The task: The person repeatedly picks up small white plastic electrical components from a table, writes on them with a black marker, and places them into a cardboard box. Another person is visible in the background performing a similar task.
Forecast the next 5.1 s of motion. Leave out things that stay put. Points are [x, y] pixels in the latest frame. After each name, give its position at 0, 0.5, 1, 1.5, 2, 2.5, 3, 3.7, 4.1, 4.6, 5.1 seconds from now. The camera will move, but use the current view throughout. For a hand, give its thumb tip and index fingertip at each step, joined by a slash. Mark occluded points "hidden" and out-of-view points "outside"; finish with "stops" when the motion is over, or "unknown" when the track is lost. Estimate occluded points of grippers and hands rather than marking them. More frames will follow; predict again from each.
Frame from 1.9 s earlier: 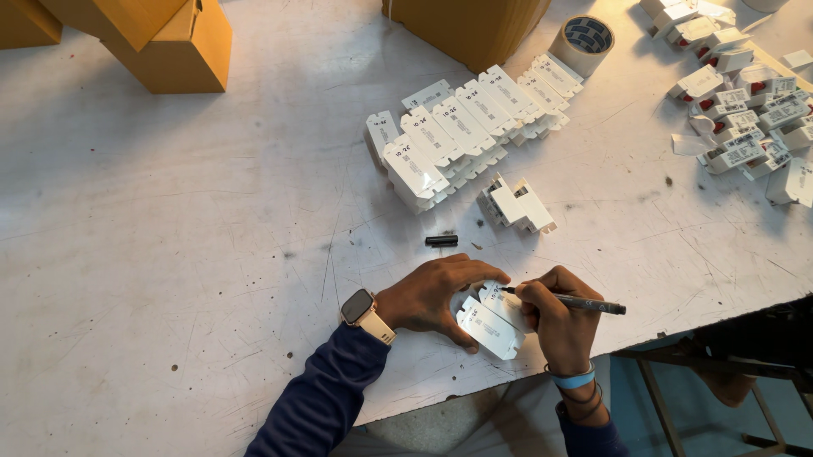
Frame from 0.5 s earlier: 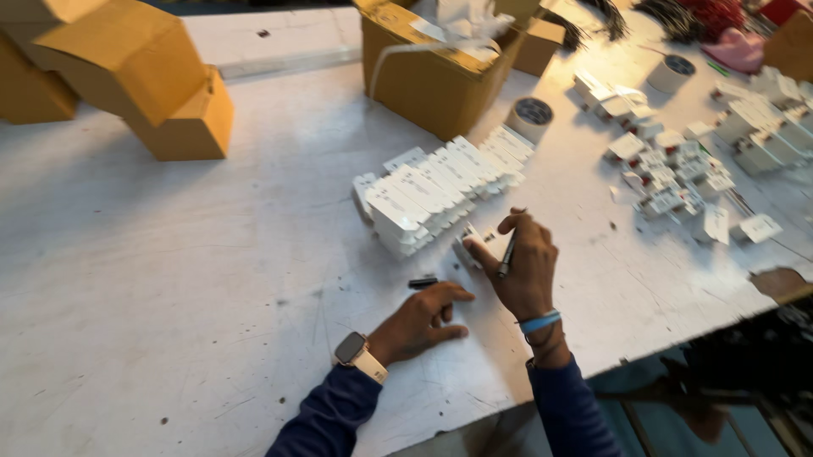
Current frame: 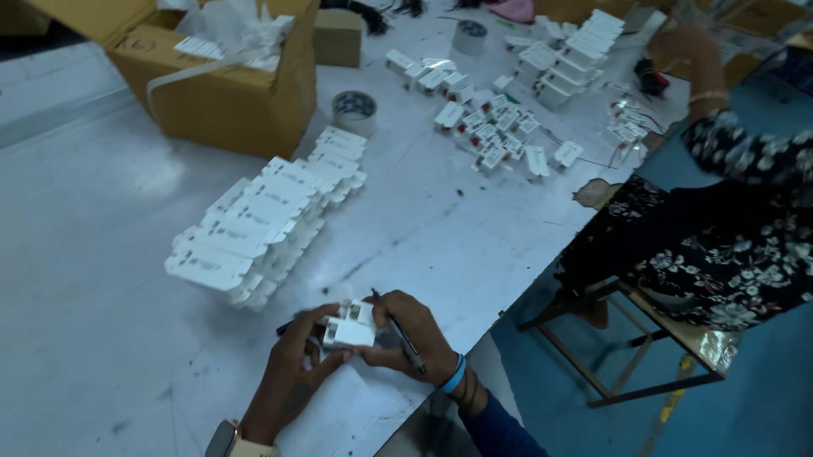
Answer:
black marker pen: [400, 334] [389, 353] [426, 357] [420, 345] [399, 354] [406, 362] [403, 353] [401, 391] [393, 391] [428, 371] [431, 383]
pair of small white boxes: [349, 326] [347, 337] [363, 334] [369, 335] [368, 344] [367, 364] [363, 366] [347, 381] [348, 370] [373, 383] [385, 386]
left hand: [349, 359]/[336, 308] [356, 367]/[333, 307] [350, 361]/[333, 311] [366, 382]/[337, 302] [352, 378]/[336, 297] [365, 393]/[354, 321] [347, 364]/[357, 322] [359, 399]/[361, 334] [356, 378]/[361, 335] [368, 420]/[376, 338] [368, 436]/[374, 349]
right hand: [359, 353]/[384, 325] [365, 352]/[369, 342] [413, 366]/[408, 357] [406, 343]/[400, 324] [379, 380]/[386, 341] [369, 394]/[389, 351] [363, 350]/[384, 332] [376, 390]/[366, 382] [361, 388]/[365, 377] [390, 372]/[389, 371] [395, 387]/[400, 394]

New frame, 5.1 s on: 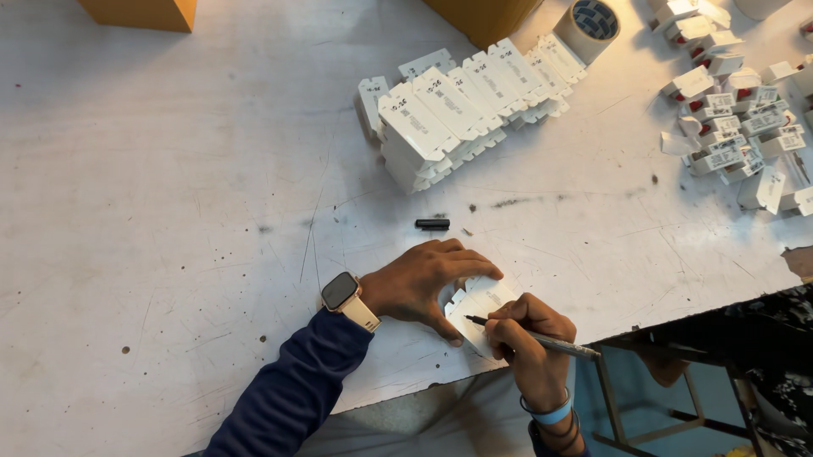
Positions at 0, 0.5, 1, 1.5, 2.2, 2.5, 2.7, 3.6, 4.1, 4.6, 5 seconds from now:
black marker pen: [540, 339] [534, 336] [535, 335] [536, 333] [543, 335] [541, 332] [541, 331] [534, 334] [562, 328] [553, 305] [554, 304]
right hand: [498, 321]/[502, 330] [493, 316]/[500, 331] [495, 312]/[495, 323] [496, 311]/[497, 324] [505, 308]/[502, 319] [501, 307]/[499, 317] [505, 309]/[503, 321] [492, 315]/[496, 329] [525, 304]/[527, 321] [515, 287]/[518, 301] [516, 285]/[518, 299]

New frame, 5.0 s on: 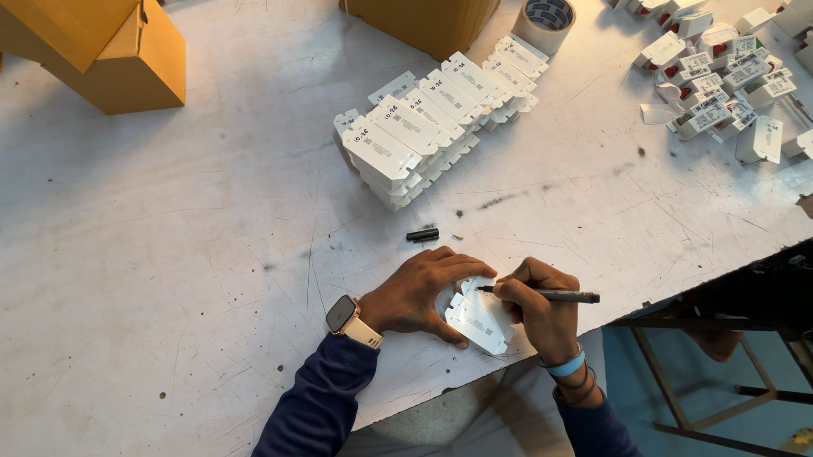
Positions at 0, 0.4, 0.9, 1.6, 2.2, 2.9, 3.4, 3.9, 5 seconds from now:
black marker pen: [544, 293] [544, 294] [545, 292] [545, 290] [548, 291] [554, 317] [578, 176] [487, 101] [679, 117]
pair of small white boxes: [480, 315] [479, 315] [480, 314] [479, 312] [481, 313] [484, 304] [527, 147] [437, 75] [439, 88]
left hand: [460, 349]/[491, 273] [461, 350]/[492, 273] [460, 349]/[491, 272] [461, 351]/[491, 257] [461, 349]/[488, 265] [460, 344]/[487, 259] [463, 301]/[474, 229] [458, 286]/[470, 239] [466, 269]/[474, 264]
right hand: [505, 281]/[509, 294] [504, 280]/[509, 295] [509, 278]/[511, 292] [510, 275]/[513, 292] [514, 272]/[514, 288] [519, 287]/[520, 277] [504, 177]/[556, 150] [445, 92]/[473, 83] [664, 102]/[680, 96]

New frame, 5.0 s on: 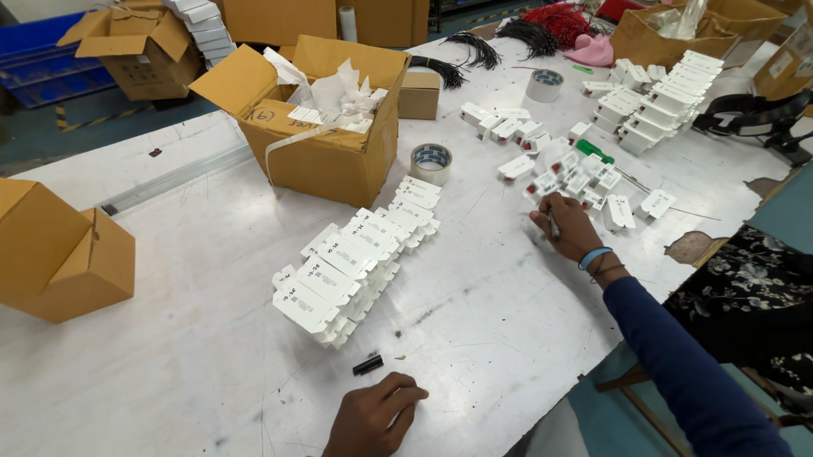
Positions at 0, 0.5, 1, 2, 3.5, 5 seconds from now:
black marker pen: [553, 223] [528, 236] [497, 342] [547, 306] [455, 390] [462, 443]
bunch of small white boxes: [544, 190] [517, 236] [459, 357] [420, 418] [415, 415] [409, 441]
small white box: hidden hidden [560, 294] [560, 287] [406, 382] [393, 414]
left hand: [412, 405]/[419, 398] [406, 405]/[411, 401] [408, 410]/[406, 370] outside/[426, 388] outside/[395, 349] outside/[405, 368]
right hand: [537, 215]/[547, 209] [507, 234]/[517, 225] [491, 393]/[468, 342] [532, 287]/[559, 287] [409, 378]/[443, 373] [425, 444]/[426, 450]

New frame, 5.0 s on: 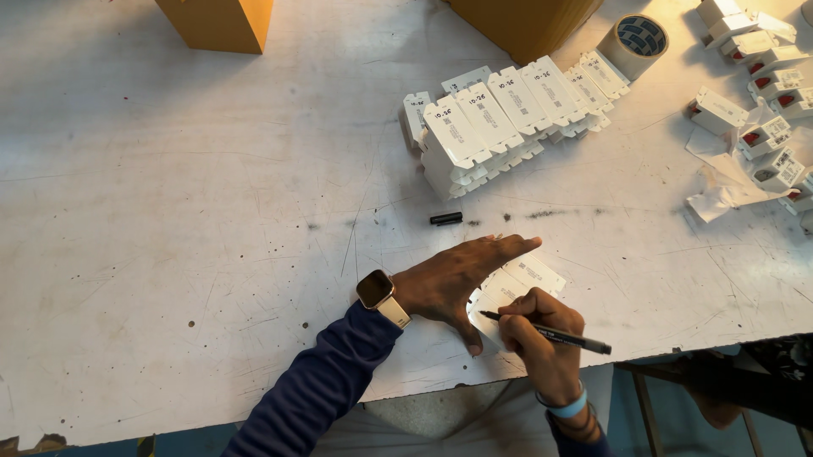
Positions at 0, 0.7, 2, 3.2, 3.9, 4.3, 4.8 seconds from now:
black marker pen: [549, 333] [548, 335] [553, 334] [565, 311] [564, 308] [570, 310] [561, 310]
left hand: [474, 360]/[534, 240] [477, 363]/[535, 247] [477, 364]/[533, 248] [478, 365]/[531, 249] [478, 363]/[532, 248] [481, 363]/[533, 248] [478, 364]/[522, 252]
right hand: [509, 315]/[508, 320] [509, 318]/[507, 326] [516, 311]/[515, 325] [529, 290]/[525, 302] [531, 289]/[530, 304] [533, 287]/[530, 300] [528, 287]/[521, 297]

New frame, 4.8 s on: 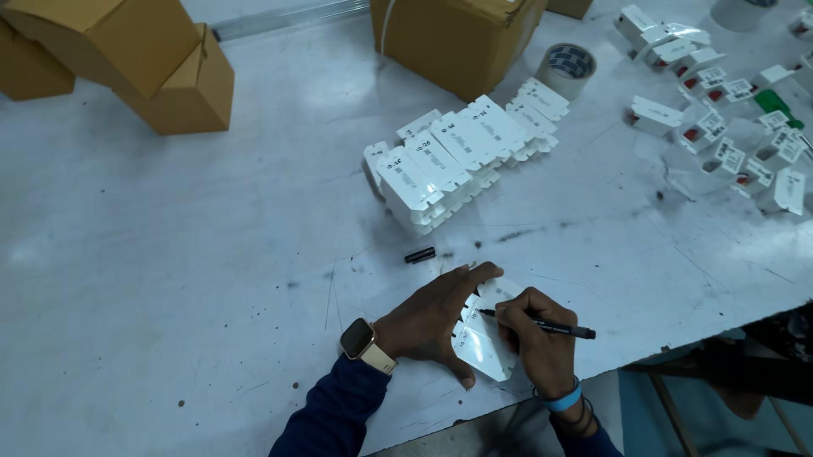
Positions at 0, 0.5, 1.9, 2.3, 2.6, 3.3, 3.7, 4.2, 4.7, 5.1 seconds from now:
black marker pen: [542, 324] [545, 322] [563, 300] [564, 299] [563, 298] [563, 298] [584, 313] [536, 297] [572, 191] [573, 167]
bunch of small white boxes: [484, 339] [487, 339] [497, 342] [496, 341] [498, 342] [497, 342] [498, 342] [498, 300] [546, 187] [539, 168]
small white box: [506, 289] [507, 288] [509, 300] [509, 299] [509, 300] [507, 300] [512, 299] [518, 257] [562, 164] [554, 143]
left hand: [470, 392]/[494, 273] [472, 390]/[498, 271] [476, 390]/[506, 272] [477, 390]/[506, 273] [478, 391]/[507, 272] [476, 392]/[506, 272] [476, 392]/[506, 274] [489, 338]/[484, 237] [487, 327]/[491, 241] [491, 324]/[496, 242]
right hand: [507, 306]/[503, 316] [511, 302]/[508, 314] [527, 284]/[526, 299] [528, 283]/[527, 296] [529, 282]/[526, 294] [530, 279]/[526, 290] [548, 283]/[544, 282] [489, 333]/[526, 270] [528, 211]/[574, 165] [540, 172]/[571, 145]

